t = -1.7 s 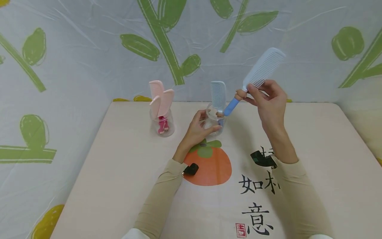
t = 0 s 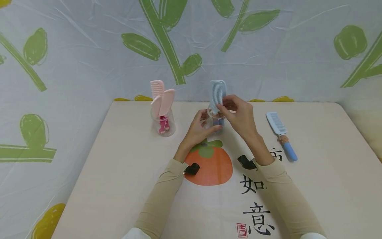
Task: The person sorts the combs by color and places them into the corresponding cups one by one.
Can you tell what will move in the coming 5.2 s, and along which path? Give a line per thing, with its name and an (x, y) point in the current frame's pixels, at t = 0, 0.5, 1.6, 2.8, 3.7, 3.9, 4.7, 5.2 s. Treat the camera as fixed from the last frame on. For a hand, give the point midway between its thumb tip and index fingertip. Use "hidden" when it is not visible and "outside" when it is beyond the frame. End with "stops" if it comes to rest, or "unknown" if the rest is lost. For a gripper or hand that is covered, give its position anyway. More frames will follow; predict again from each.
light blue comb with bear handle: (281, 134) (281, 134) (281, 134) (281, 133) (277, 137) (277, 137) (272, 123) (269, 114)
right hand: (226, 104) (238, 107) (273, 116) (290, 132) (286, 133) (287, 133) (283, 121) (280, 113)

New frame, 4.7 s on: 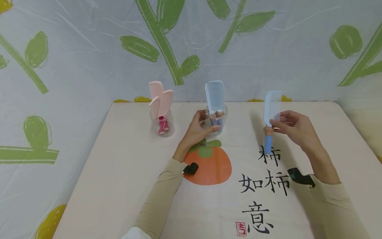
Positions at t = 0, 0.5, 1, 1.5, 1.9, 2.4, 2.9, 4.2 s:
light blue comb with bear handle: (269, 122) (266, 113) (260, 103) (252, 95) (245, 88) (242, 77) (229, 87) (220, 110)
right hand: (281, 120) (278, 113) (270, 105) (262, 98) (254, 90) (250, 81) (238, 90) (230, 115)

